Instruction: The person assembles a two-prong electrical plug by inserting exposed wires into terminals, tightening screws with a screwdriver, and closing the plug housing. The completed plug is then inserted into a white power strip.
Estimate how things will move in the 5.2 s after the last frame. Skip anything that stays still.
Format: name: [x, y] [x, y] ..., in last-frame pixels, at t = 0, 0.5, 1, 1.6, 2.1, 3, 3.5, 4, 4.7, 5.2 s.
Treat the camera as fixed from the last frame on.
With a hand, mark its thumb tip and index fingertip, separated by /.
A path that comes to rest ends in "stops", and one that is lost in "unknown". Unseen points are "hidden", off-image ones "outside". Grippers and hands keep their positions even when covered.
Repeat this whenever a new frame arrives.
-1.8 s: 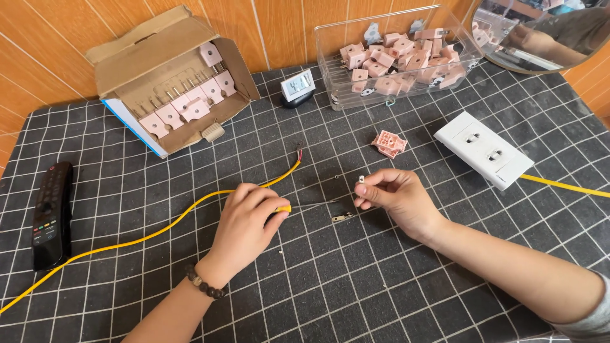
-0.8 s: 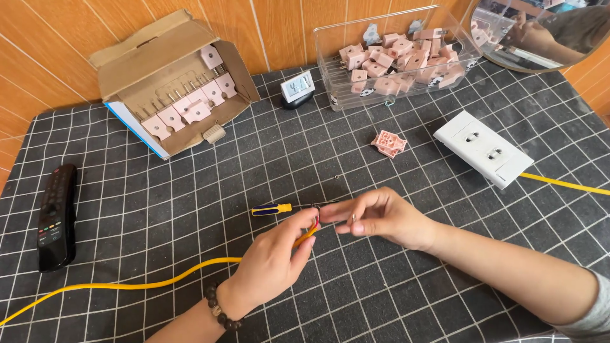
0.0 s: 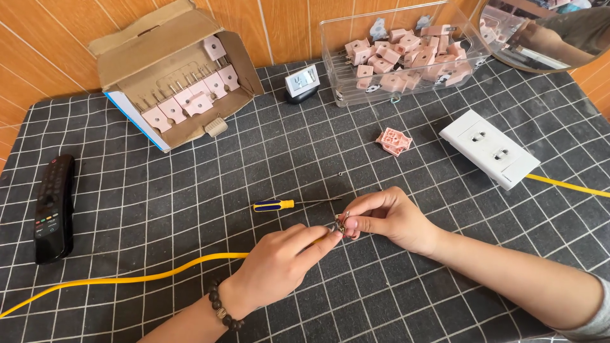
yellow and blue screwdriver: [289, 204] [289, 204] [291, 204] [288, 212] [289, 215] [294, 220] [254, 191] stops
yellow cable with stripped end: [172, 272] [175, 269] [163, 284] [161, 282] [158, 282] [158, 283] [156, 279] [180, 273] [185, 277] [187, 277]
metal plug prong: [343, 220] [346, 222] [349, 222] [357, 195] [355, 197] [353, 202] [353, 196] [325, 168] [343, 178] [344, 183]
metal plug prong: [344, 217] [344, 217] [344, 217] [344, 217] [344, 217] [344, 217] [344, 217] [344, 217] [358, 187] [359, 190]
left hand: [316, 244]/[337, 234] [321, 251]/[342, 243] [275, 213]/[286, 196] [277, 213]/[282, 210] [281, 222]/[284, 211] [284, 229]/[292, 226] [253, 199]/[257, 186] [302, 233]/[310, 214] [313, 243]/[322, 223] [313, 244]/[323, 226]
right hand: [350, 225]/[342, 221] [349, 226]/[344, 222] [348, 226]/[344, 220] [360, 201]/[357, 197] [358, 202]/[355, 197] [356, 207]/[354, 201] [352, 196]/[352, 196] [349, 213]/[342, 193] [361, 190]/[359, 188] [363, 190]/[359, 190]

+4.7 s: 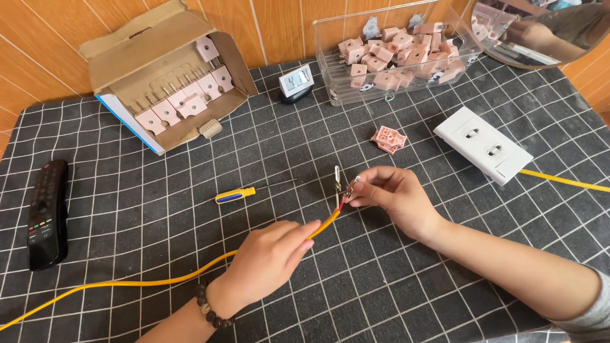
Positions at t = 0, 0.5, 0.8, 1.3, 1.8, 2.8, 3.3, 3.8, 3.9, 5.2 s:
yellow and blue screwdriver: [250, 191] [250, 191] [250, 191] [250, 191] [250, 192] [282, 219] [286, 219] stops
yellow cable with stripped end: [181, 279] [183, 280] [184, 280] [183, 279] [150, 282] [154, 282] [153, 280] [150, 280] [150, 280] [165, 278]
metal plug prong: [337, 177] [339, 182] [341, 182] [342, 182] [342, 187] [340, 191] stops
metal plug prong: [353, 186] [353, 188] [355, 190] [353, 191] [349, 192] [347, 196] stops
left hand: [309, 242]/[318, 222] [309, 243]/[319, 225] [308, 243]/[324, 227] [305, 240]/[322, 226] [245, 200]/[258, 176] [276, 220]/[280, 219] [279, 228]/[284, 213] [275, 223]/[280, 219] [276, 223]/[279, 220] [280, 233]/[285, 209]
right hand: [356, 188]/[354, 187] [358, 188]/[354, 189] [354, 199]/[353, 191] [354, 196]/[346, 195] [349, 196]/[339, 195] [347, 204]/[339, 200] stops

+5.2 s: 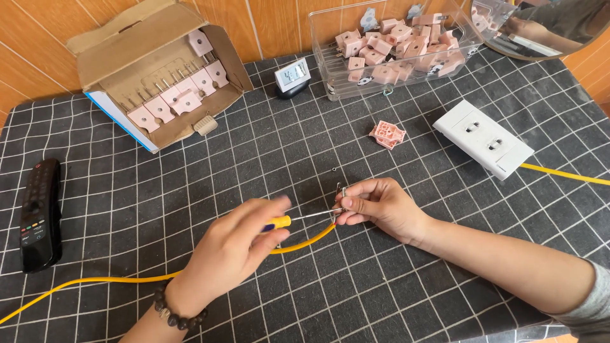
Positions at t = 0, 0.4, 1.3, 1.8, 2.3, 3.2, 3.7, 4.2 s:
yellow and blue screwdriver: [285, 221] [286, 219] [261, 193] stops
yellow cable with stripped end: [162, 277] [161, 276] [178, 275] [176, 277] [175, 277] [183, 290] [185, 302] [194, 309]
metal plug prong: [338, 190] [339, 188] [336, 182] [324, 180] [322, 176] [338, 186] [335, 189] [337, 185]
metal plug prong: [344, 194] [345, 193] [350, 191] [329, 181] [327, 177] [349, 187] [344, 191] [348, 186]
pink plug housing base: [387, 133] [387, 133] [387, 133] [382, 128] [356, 162] [347, 190] [342, 196] [345, 200]
left hand: [278, 231]/[282, 206] [271, 223]/[288, 220] [312, 246]/[311, 237] [310, 240]/[309, 235] [309, 238]/[309, 232] [312, 242]/[330, 214] [313, 245]/[331, 215] [315, 251]/[336, 223]
right hand: [345, 203]/[337, 199] [347, 202]/[338, 199] [350, 199]/[339, 196] [355, 176]/[374, 130] [358, 171]/[360, 152] [341, 203]/[328, 177] [338, 211]/[323, 190] [342, 195]/[323, 194]

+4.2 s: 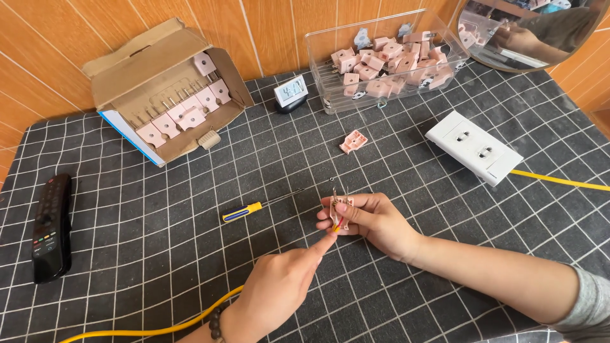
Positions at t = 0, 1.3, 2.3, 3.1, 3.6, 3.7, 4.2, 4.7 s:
yellow cable with stripped end: [195, 321] [180, 309] [255, 278] [244, 281] [172, 309] [179, 308] [190, 306] [193, 305]
pink plug housing cover: [354, 142] [354, 142] [351, 134] [300, 203] [306, 199] [326, 213] [336, 218] [336, 216]
left hand: [314, 263]/[333, 234] [328, 217]/[327, 201] [342, 141]/[347, 129] [293, 217]/[291, 190] [308, 221]/[308, 196] [323, 234]/[324, 208] [332, 236]/[340, 213] [331, 234]/[339, 222]
right hand: [339, 206]/[321, 205] [328, 202]/[323, 217] [330, 209]/[318, 220] [330, 209]/[317, 219] [328, 214]/[318, 226] [330, 217]/[318, 227] [329, 220]/[319, 229] [327, 222]/[321, 233]

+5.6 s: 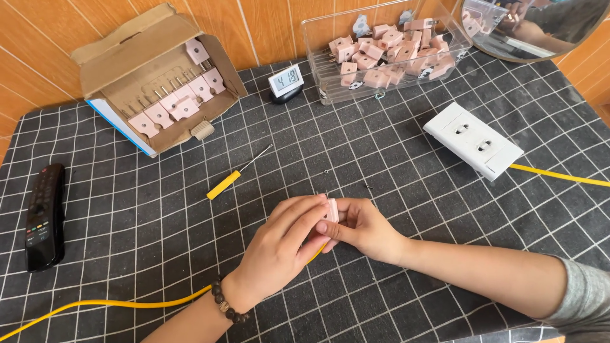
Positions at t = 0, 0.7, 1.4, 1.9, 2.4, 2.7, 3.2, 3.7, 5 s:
yellow cable with stripped end: [183, 300] [186, 303] [188, 301] [185, 303] [187, 305] [182, 308] [179, 308] [246, 295] [162, 313]
pink plug housing base: [335, 212] [335, 212] [333, 210] [331, 217] [334, 219] [333, 216] [331, 217] [329, 271] [327, 222]
pink plug housing cover: [328, 212] [330, 212] [327, 210] [322, 217] [327, 222] [326, 218] [327, 220] [327, 275] [323, 225]
left hand: [327, 234]/[328, 207] [331, 236]/[332, 210] [329, 235]/[329, 210] [320, 232]/[323, 205] [329, 237]/[327, 217] [328, 234]/[327, 220] [314, 224]/[315, 200] [336, 179]/[344, 182] [297, 205]/[298, 200]
right hand: [319, 228]/[311, 226] [324, 223]/[314, 225] [323, 222]/[311, 228] [329, 218]/[316, 231] [323, 220]/[313, 233] [335, 226]/[315, 229] [320, 230]/[314, 235] [324, 291]/[310, 268] [312, 238]/[313, 236]

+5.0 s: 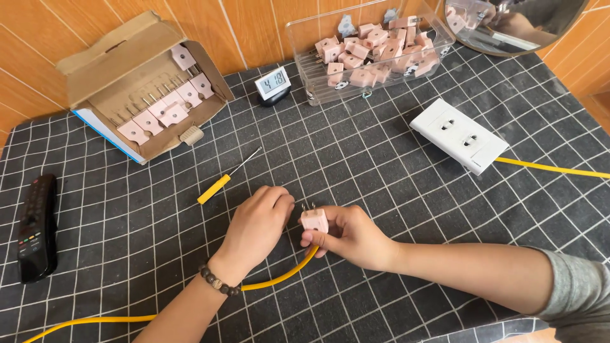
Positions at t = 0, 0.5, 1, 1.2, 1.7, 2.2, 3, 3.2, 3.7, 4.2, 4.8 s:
yellow cable with stripped end: [152, 317] [176, 298] [180, 296] [179, 298] [178, 297] [164, 288] [165, 289] [166, 289] [173, 292] [172, 292] [195, 271]
pink plug housing base: [316, 221] [319, 210] [318, 212] [317, 216] [315, 215] [280, 187] [285, 192] [289, 195] [310, 214] [306, 208] [330, 169]
pink plug housing cover: [313, 224] [315, 213] [314, 214] [314, 218] [312, 218] [275, 190] [280, 195] [284, 198] [306, 216] [301, 210] [328, 172]
left hand: [288, 205]/[289, 200] [305, 221]/[309, 214] [313, 220]/[304, 204] [320, 227]/[315, 210] [319, 224]/[311, 211] [281, 191]/[278, 178] [285, 197]/[284, 179] [288, 202]/[287, 183] [308, 221]/[306, 204] [306, 216]/[300, 200] [216, 182]/[228, 167]
right hand: [301, 237]/[303, 235] [304, 229]/[298, 205] [307, 234]/[304, 191] [309, 237]/[308, 182] [309, 243]/[309, 180] [306, 249]/[293, 219] [306, 247]/[294, 224] [312, 223]/[308, 218] [311, 209]/[309, 214] [303, 229]/[300, 213] [322, 185]/[327, 178]

